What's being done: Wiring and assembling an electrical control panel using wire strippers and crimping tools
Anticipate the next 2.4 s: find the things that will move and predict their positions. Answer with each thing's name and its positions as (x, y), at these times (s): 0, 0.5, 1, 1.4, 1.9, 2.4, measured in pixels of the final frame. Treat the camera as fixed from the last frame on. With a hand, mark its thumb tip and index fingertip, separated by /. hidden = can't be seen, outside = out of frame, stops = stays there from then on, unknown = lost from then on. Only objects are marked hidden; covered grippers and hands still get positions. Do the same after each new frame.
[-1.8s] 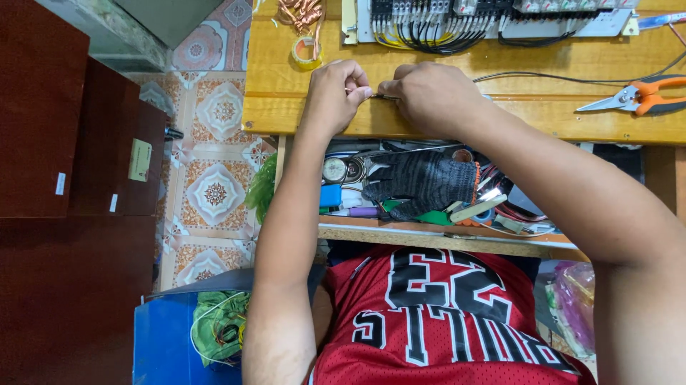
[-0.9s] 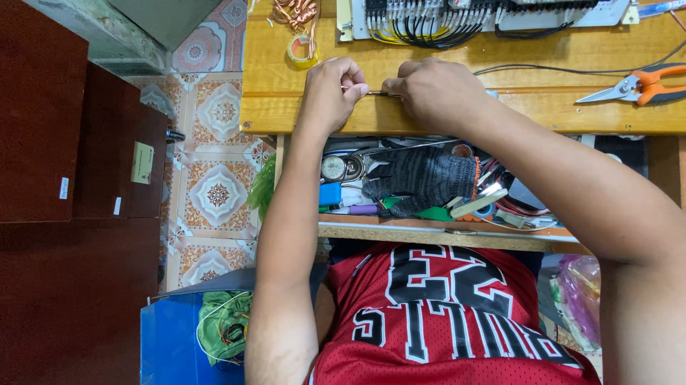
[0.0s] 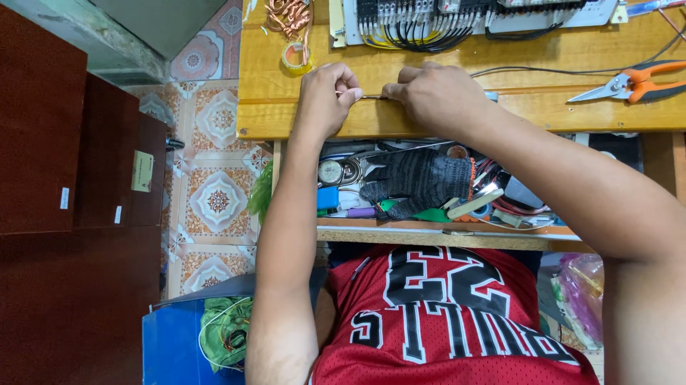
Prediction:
thin black wire: (506, 68) (518, 69) (535, 81) (507, 81) (548, 76) (560, 75)
grey utility knife: (490, 96) (493, 96) (508, 95) (476, 142) (439, 196) (439, 196)
left hand: (359, 92)/(354, 92) (360, 93)/(358, 89) (361, 93)/(360, 89) (372, 92)/(361, 89) (420, 115)/(400, 109) (446, 128)/(429, 128)
right hand: (403, 102)/(387, 91) (413, 98)/(396, 96) (424, 96)/(410, 95) (410, 181)/(393, 173) (437, 117)/(433, 101) (442, 122)/(437, 124)

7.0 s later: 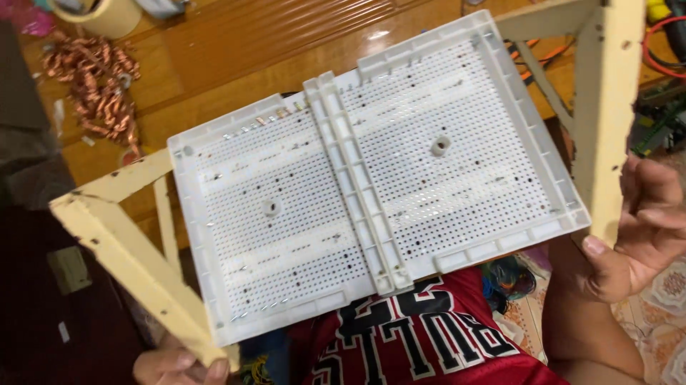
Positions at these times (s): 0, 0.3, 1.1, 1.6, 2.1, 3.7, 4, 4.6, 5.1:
white relay control panel with cream brackets: (370, 182) (365, 188) (369, 192) (365, 196) (363, 198) (275, 124) (271, 121) (266, 104) (275, 119)
left hand: (217, 361)/(189, 345) (223, 361)/(195, 362) (227, 362)/(201, 353) (221, 363)/(171, 331) (205, 318)/(168, 298) (250, 336)/(192, 335) (202, 329)/(145, 322) (78, 265)/(24, 242) (51, 207)/(29, 187)
right hand: (594, 239)/(648, 220) (584, 241)/(613, 208) (584, 240)/(613, 214) (582, 239)/(615, 200) (573, 236)/(603, 196) unknown

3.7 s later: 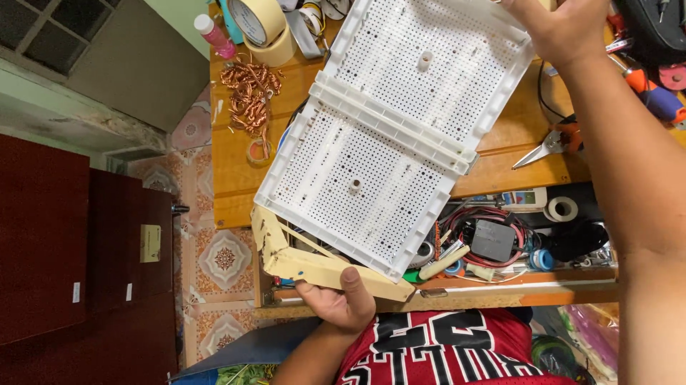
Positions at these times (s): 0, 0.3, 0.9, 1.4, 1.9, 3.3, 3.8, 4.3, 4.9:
thin black wire: (540, 91) (540, 91) hidden hidden (650, 100) outside (494, 143) (453, 132) (356, 99)
white relay control panel with cream brackets: (394, 126) (391, 123) (396, 111) (400, 123) stops
left hand: (349, 270)/(306, 259) (328, 253)/(291, 238) (275, 188)/(249, 167) (252, 149)/(239, 133) (199, 180)/(174, 183) (627, 367)/outside (388, 260)/(398, 258) (380, 245)/(396, 242) (346, 139)/(363, 123)

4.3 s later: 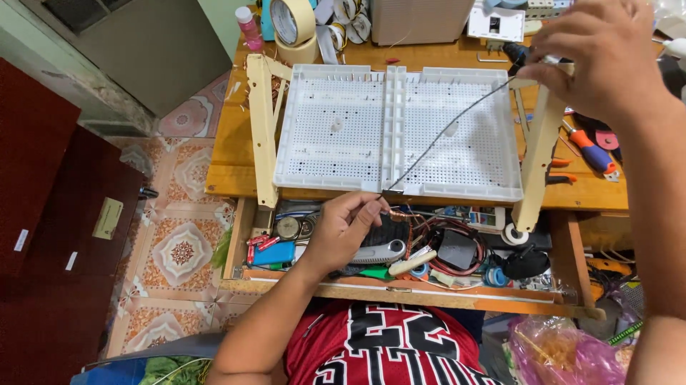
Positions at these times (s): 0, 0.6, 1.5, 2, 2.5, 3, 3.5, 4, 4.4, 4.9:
thin black wire: (450, 124) (385, 78) (411, 105) (400, 115) (400, 107) (396, 110) (398, 118) (402, 121) (395, 119) (391, 121)
left hand: (377, 204)/(388, 208) (370, 104)/(384, 97) (404, 63)/(401, 55) (403, 63)/(397, 60) (405, 58)/(398, 58) (401, 56)/(396, 61) (401, 56)/(394, 59) (400, 57)/(392, 61) (401, 58)/(397, 51) (399, 61)/(395, 50)
right hand: (518, 71)/(532, 56) (383, 132)/(384, 113) (406, 142)/(429, 154) (397, 144)/(418, 167) (388, 151)/(409, 163) (389, 160)/(402, 167) (394, 151)/(402, 165) (394, 152)/(412, 170) stops

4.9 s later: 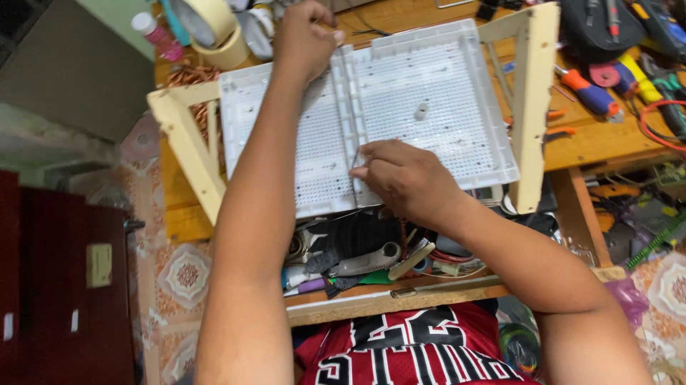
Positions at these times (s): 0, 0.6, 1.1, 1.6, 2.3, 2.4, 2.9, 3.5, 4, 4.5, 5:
thin black wire: (352, 112) (399, 59) (483, 127) (538, 172) stops
white relay control panel with cream brackets: (354, 123) (354, 123) (354, 123) (354, 123) (356, 133) (357, 132) (358, 162) (359, 144) (370, 130) (376, 75) (380, 58)
left hand: (342, 38)/(333, 27) outside (118, 253)/(97, 182) (230, 221)/(185, 193) (234, 228)/(212, 201) (226, 225)/(209, 200) (195, 250)/(138, 190) (194, 247)/(169, 182) (162, 202)/(150, 136) (87, 55)/(128, 23) (99, 51)/(134, 48)
right hand: (355, 175)/(380, 181) (516, 138)/(472, 146) unknown

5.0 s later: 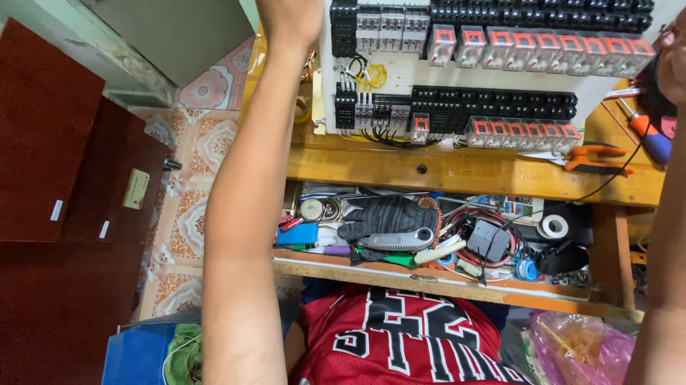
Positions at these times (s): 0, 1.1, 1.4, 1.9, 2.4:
thin black wire: (584, 197) (644, 216) (468, 224) (444, 166) (432, 170)
left hand: outside (370, 74)/(364, 75) (461, 231)/(460, 199) (413, 165)/(411, 163) (404, 153)/(394, 146)
right hand: (670, 49)/(673, 31) (648, 133)/outside (518, 246)/(483, 185) (520, 152)/(481, 139) (476, 175)/(459, 173)

